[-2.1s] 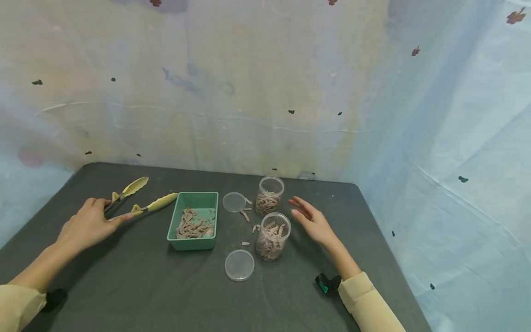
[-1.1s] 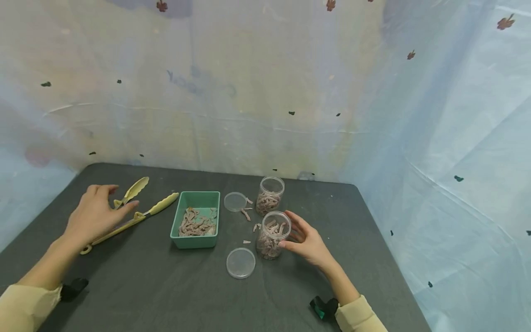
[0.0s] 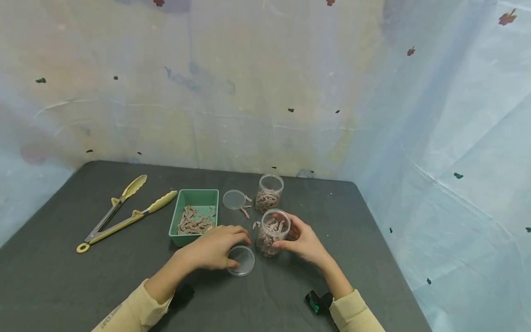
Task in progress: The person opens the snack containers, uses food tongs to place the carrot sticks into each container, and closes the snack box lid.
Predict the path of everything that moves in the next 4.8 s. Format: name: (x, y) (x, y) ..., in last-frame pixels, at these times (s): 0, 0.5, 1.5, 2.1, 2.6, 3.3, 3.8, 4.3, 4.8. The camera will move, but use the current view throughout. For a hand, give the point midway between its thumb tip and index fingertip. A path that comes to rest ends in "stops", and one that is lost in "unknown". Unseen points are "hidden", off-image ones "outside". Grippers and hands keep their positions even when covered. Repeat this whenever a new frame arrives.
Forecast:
clear round plastic lid: (241, 261) (241, 261) (272, 214) (276, 221) stops
left hand: (241, 260) (239, 264) (271, 217) (277, 224) stops

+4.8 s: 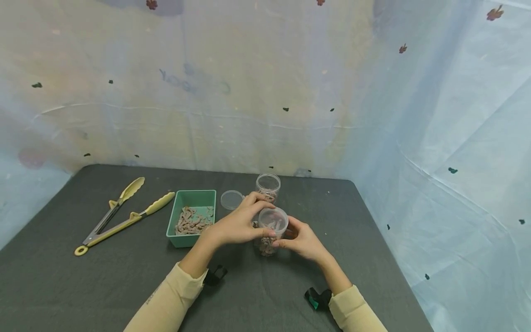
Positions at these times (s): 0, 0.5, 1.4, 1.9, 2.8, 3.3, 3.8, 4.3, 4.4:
left hand: (273, 222) (270, 223) (271, 222) (268, 222) (271, 223) (270, 221) (257, 206) (235, 185) (236, 184)
right hand: (271, 230) (271, 230) (270, 230) (271, 231) (270, 231) (270, 231) (276, 224) (287, 195) (285, 191)

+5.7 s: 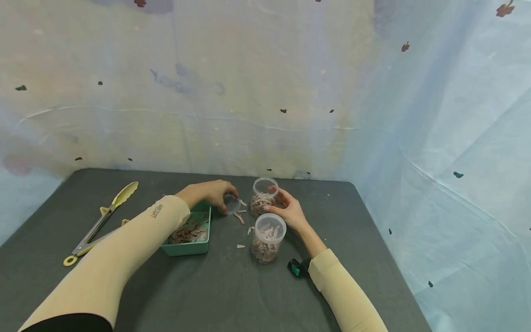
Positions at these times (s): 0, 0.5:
clear round plastic lid: (230, 204) (236, 182)
left hand: (230, 206) (236, 183)

